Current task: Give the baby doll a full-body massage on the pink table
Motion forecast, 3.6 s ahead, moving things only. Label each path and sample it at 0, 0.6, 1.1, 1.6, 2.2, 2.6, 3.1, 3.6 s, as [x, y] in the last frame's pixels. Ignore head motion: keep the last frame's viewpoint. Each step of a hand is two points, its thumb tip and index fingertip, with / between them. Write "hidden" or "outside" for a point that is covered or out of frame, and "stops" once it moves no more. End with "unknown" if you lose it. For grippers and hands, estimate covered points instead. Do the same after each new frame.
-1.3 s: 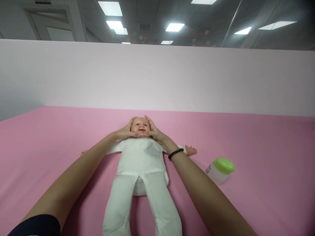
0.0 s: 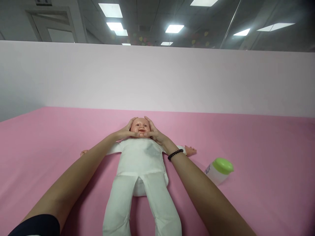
small clear bottle with green cap: [219, 171] [219, 171] [219, 171] [219, 171] [219, 171] [219, 171] [195, 164] [186, 171]
left hand: [142, 134]/[139, 117] [141, 130]/[137, 117] [140, 130]/[138, 119] [129, 139]/[134, 137] [118, 142]/[118, 137] [117, 142]/[117, 137] [148, 129]/[158, 134] [146, 132]/[160, 136]
right hand: [143, 135]/[145, 116] [140, 127]/[146, 117] [141, 127]/[149, 125] [150, 139]/[147, 136] [175, 143]/[177, 136] [192, 141]/[193, 127] [177, 146]/[174, 140] [184, 185]/[177, 164]

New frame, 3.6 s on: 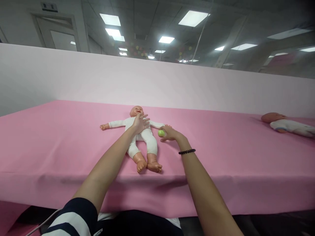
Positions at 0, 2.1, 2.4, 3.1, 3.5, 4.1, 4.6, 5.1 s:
small clear bottle with green cap: [163, 133] [170, 130] stops
left hand: [141, 110]/[149, 115] [139, 121]/[142, 119] unknown
right hand: [162, 141]/[159, 132] [137, 123]/[135, 124] [140, 123]/[141, 121] [141, 122]/[140, 121] [138, 122]/[138, 120] [139, 122]/[139, 120] [144, 123]/[141, 122] [141, 122]/[142, 121]

